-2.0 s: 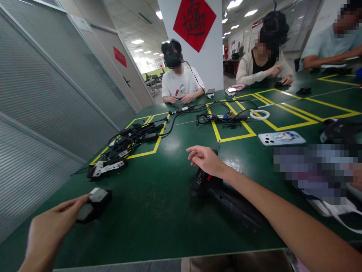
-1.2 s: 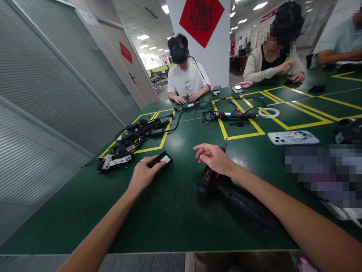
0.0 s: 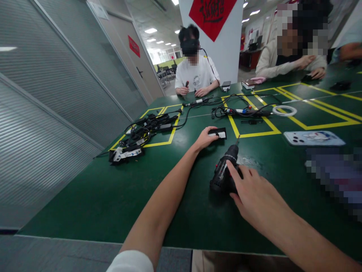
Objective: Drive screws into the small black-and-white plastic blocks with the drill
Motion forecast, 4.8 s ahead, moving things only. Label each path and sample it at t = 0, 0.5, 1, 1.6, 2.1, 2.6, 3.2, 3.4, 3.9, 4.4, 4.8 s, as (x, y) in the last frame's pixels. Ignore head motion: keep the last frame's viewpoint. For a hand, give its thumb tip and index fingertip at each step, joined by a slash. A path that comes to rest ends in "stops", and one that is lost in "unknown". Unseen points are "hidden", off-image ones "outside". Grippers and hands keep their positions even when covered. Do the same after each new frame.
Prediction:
black cordless drill: (230, 177) (232, 178) (219, 153) (180, 147) (195, 156) (197, 158) stops
left hand: (218, 138)/(218, 129) (208, 126)/(209, 124) unknown
right hand: (235, 192)/(228, 164) (238, 190)/(235, 160) (221, 167)/(225, 136) (217, 132)/(218, 121) (219, 135)/(218, 127) (224, 132)/(222, 125) (223, 133)/(222, 125) (223, 133)/(222, 125) (223, 132)/(222, 125) (222, 134)/(221, 125) (219, 134)/(219, 125)

